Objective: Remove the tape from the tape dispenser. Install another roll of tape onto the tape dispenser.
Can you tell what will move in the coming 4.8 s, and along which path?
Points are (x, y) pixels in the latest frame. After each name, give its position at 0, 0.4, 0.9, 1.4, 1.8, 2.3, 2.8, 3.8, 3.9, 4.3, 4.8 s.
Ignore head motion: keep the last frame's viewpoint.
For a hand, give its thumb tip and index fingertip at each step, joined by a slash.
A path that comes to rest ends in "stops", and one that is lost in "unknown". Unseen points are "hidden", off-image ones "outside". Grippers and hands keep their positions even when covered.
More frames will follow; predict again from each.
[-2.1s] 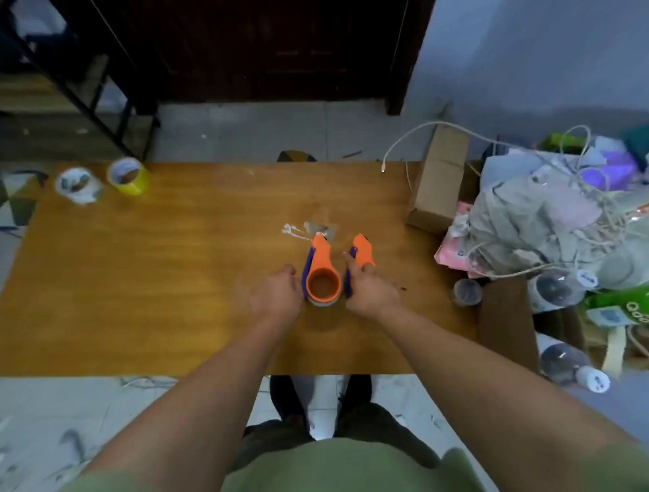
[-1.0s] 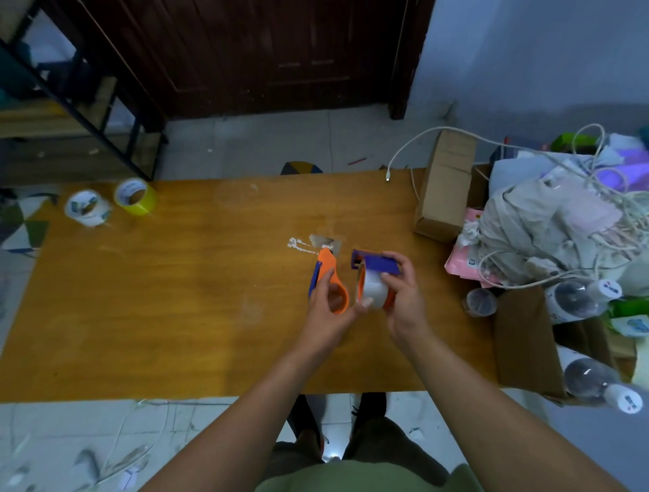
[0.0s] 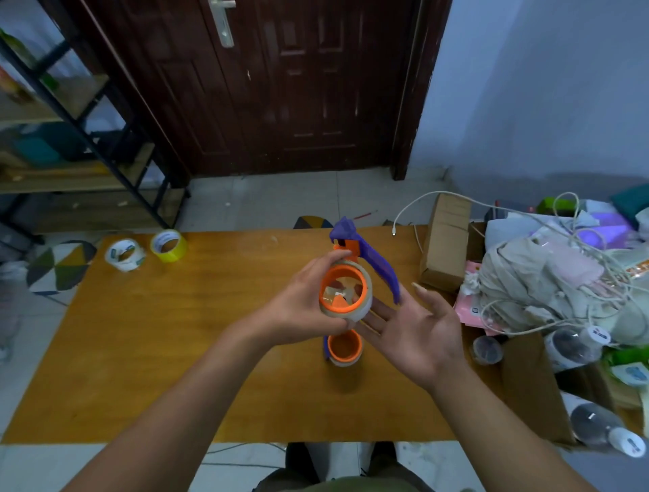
orange and blue tape dispenser: (354, 271) (360, 288) (356, 293) (357, 307) (353, 306) (384, 316) (384, 335) (391, 340) (384, 341) stops
thin whitish tape roll: (346, 291) (355, 310) (344, 317) (359, 328) (358, 325) (316, 307) (303, 347) (263, 347) (244, 337) (158, 312) (83, 307)
left hand: (349, 324)/(354, 255) (361, 342)/(366, 278) (354, 352)/(358, 284) (384, 363)/(360, 297) (386, 353)/(353, 289) (342, 320)/(303, 279) (326, 354)/(292, 323) (287, 349)/(242, 321) (270, 344)/(225, 313) (177, 324)/(150, 293) (94, 321)/(78, 287)
right hand: (400, 289)/(375, 276) (375, 287)/(358, 286) (374, 293)/(360, 294) (380, 299)/(365, 301) (378, 297)/(362, 304) (401, 314)/(391, 318) (398, 329)/(397, 333) (386, 304)/(388, 298) (364, 295)/(364, 290) (229, 275)/(232, 274) (129, 276)/(135, 278)

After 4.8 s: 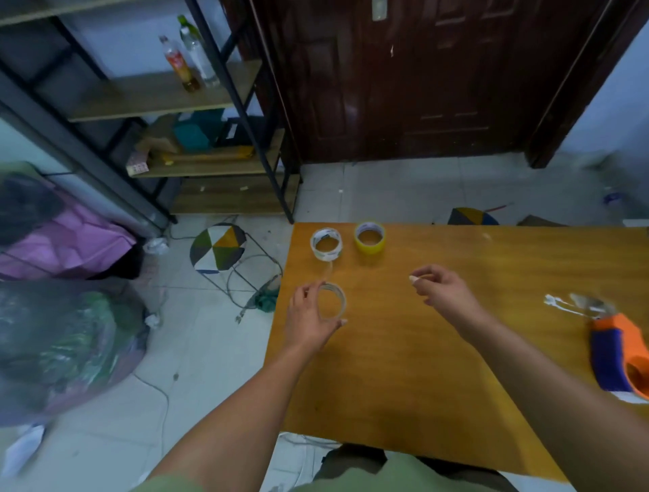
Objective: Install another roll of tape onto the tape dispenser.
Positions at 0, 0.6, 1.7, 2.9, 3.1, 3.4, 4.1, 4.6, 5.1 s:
clear tape roll with printed label: (327, 244) (327, 244) (324, 252) (427, 262) (512, 272) outside outside outside outside
left hand: (346, 318)/(322, 280) (339, 315)/(315, 283) (313, 245)/(310, 253) (426, 252)/(424, 249) (512, 262)/(504, 257) outside outside outside outside
right hand: (409, 276)/(408, 278) (374, 285)/(374, 286) (338, 260)/(346, 251) (481, 246)/(468, 253) (569, 256)/(555, 245) outside outside outside outside

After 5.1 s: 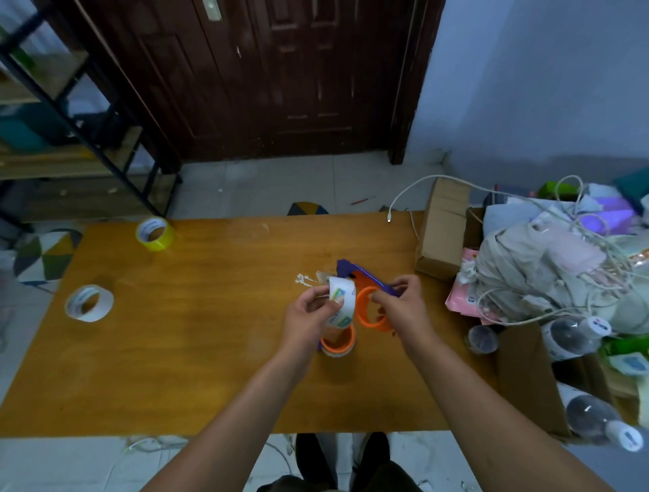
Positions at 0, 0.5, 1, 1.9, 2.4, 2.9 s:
orange and blue tape dispenser: (372, 296) (370, 278) (362, 271) (356, 256) (354, 245) (360, 241)
clear tape roll with printed label: (341, 301) (338, 276) (341, 272) (352, 276) (346, 266) (356, 264)
left hand: (340, 302)/(336, 290) (337, 280)/(333, 265) (347, 279)/(349, 264) (346, 293)/(347, 259) (291, 298)/(314, 319) (323, 289)/(312, 258)
right hand: (369, 294)/(390, 283) (380, 268)/(384, 251) (372, 282)/(361, 265) (391, 258)/(354, 249) (377, 252)/(362, 237) (387, 251)/(360, 246)

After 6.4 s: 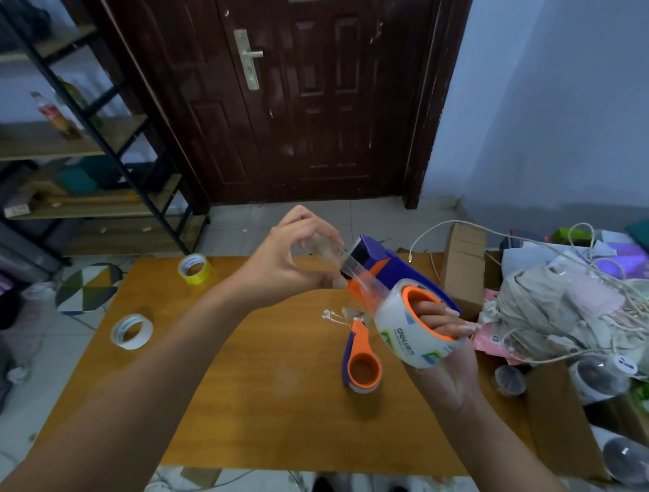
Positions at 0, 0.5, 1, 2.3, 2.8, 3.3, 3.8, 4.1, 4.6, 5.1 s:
orange and blue tape dispenser: hidden hidden hidden (365, 342) (357, 364) (356, 367) (359, 360) (361, 356) (375, 347) (373, 336)
clear tape roll with printed label: hidden hidden hidden (367, 369) (360, 396) (378, 418) (376, 414) (377, 410) (375, 386) (379, 389)
left hand: (346, 283)/(342, 247) (340, 263)/(327, 261) (335, 255)/(323, 254) (290, 263)/(289, 261) (309, 280)/(329, 331) (316, 284)/(319, 292) (293, 263)/(294, 266) (304, 247)/(308, 251) (370, 301)/(376, 290) (373, 341)/(379, 330)

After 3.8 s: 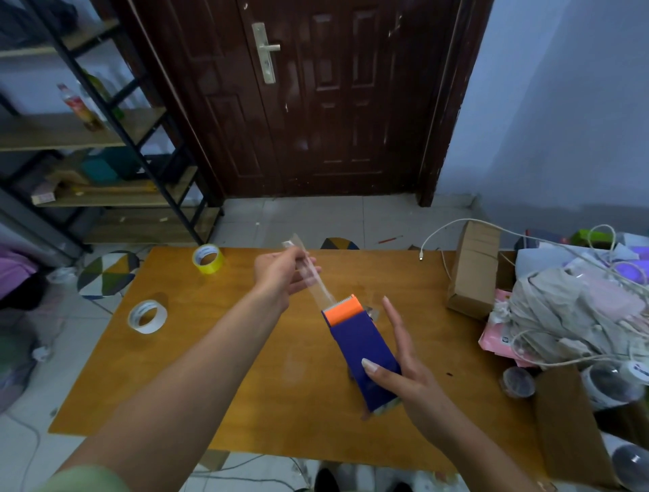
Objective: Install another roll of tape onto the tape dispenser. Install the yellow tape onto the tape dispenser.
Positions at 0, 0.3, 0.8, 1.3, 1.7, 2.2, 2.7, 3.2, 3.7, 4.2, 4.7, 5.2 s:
orange and blue tape dispenser: (363, 350) (366, 343) (383, 335) (380, 327) (383, 338) (416, 336) (438, 337) (419, 333) (405, 344) stops
orange and blue tape dispenser: (368, 348) (368, 348) (368, 348) (368, 348) (368, 348) (368, 348) (368, 348) (368, 348) (365, 336) (355, 340) (357, 291) (355, 279)
clear tape roll with printed label: (379, 406) (381, 402) (380, 379) (383, 382) (389, 389) hidden hidden hidden (424, 365) stops
white tape roll with green core: (370, 368) (370, 368) (370, 368) (370, 368) (370, 368) (370, 368) (370, 368) (370, 368) (362, 368) (353, 367) (359, 319) (340, 294)
left hand: (303, 255)/(304, 258) (315, 240)/(318, 245) (378, 295)/(384, 284) (379, 334)/(386, 324) (387, 357)/(387, 347) (393, 384)/(397, 377) (376, 389)/(385, 384) (363, 379)/(369, 376) (332, 381)/(340, 375) (346, 388)/(344, 373) (372, 339)/(345, 291) (356, 322)/(327, 264)
right hand: (358, 373)/(382, 302) (360, 371)/(382, 301) (369, 347)/(395, 288) (387, 337)/(395, 291) (387, 332)/(402, 297) (400, 347)/(423, 308) (410, 361)/(420, 322) (396, 365)/(412, 322) (353, 380)/(347, 335) (353, 354)/(353, 329) (363, 306)/(368, 278) (372, 275)/(378, 248)

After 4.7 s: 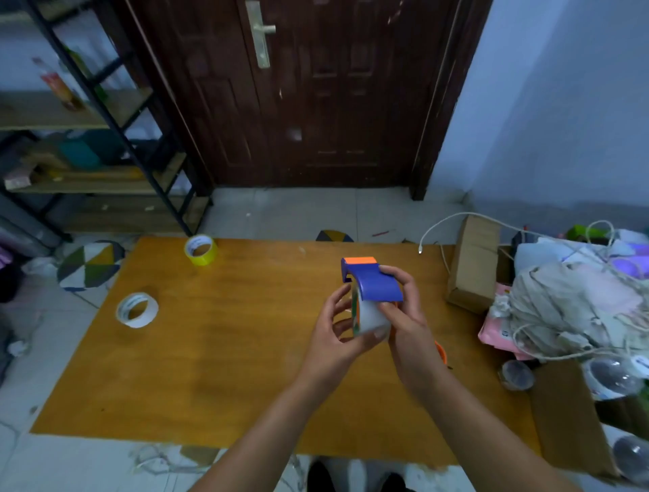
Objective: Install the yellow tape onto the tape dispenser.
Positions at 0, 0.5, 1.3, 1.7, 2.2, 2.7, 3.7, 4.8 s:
orange and blue tape dispenser: (371, 284) (374, 271) (370, 287) (374, 304) (370, 318) (370, 335) (357, 351) (342, 341)
white tape roll with green core: (369, 312) (353, 288) (340, 298) (334, 303) (335, 316) (321, 359) (275, 352) (168, 309)
left hand: (385, 333)/(354, 284) (372, 316)/(338, 255) (351, 333)/(336, 258) (345, 335)/(332, 271) (346, 342)/(334, 292) (331, 378)/(316, 336) (290, 372)/(268, 324) (186, 323)/(172, 291)
right hand: (376, 299)/(380, 270) (389, 267)/(395, 239) (391, 285)/(379, 271) (386, 319)/(373, 301) (387, 331)/(379, 316) (376, 343)/(378, 338) (350, 333)/(356, 319) (200, 297)/(203, 295)

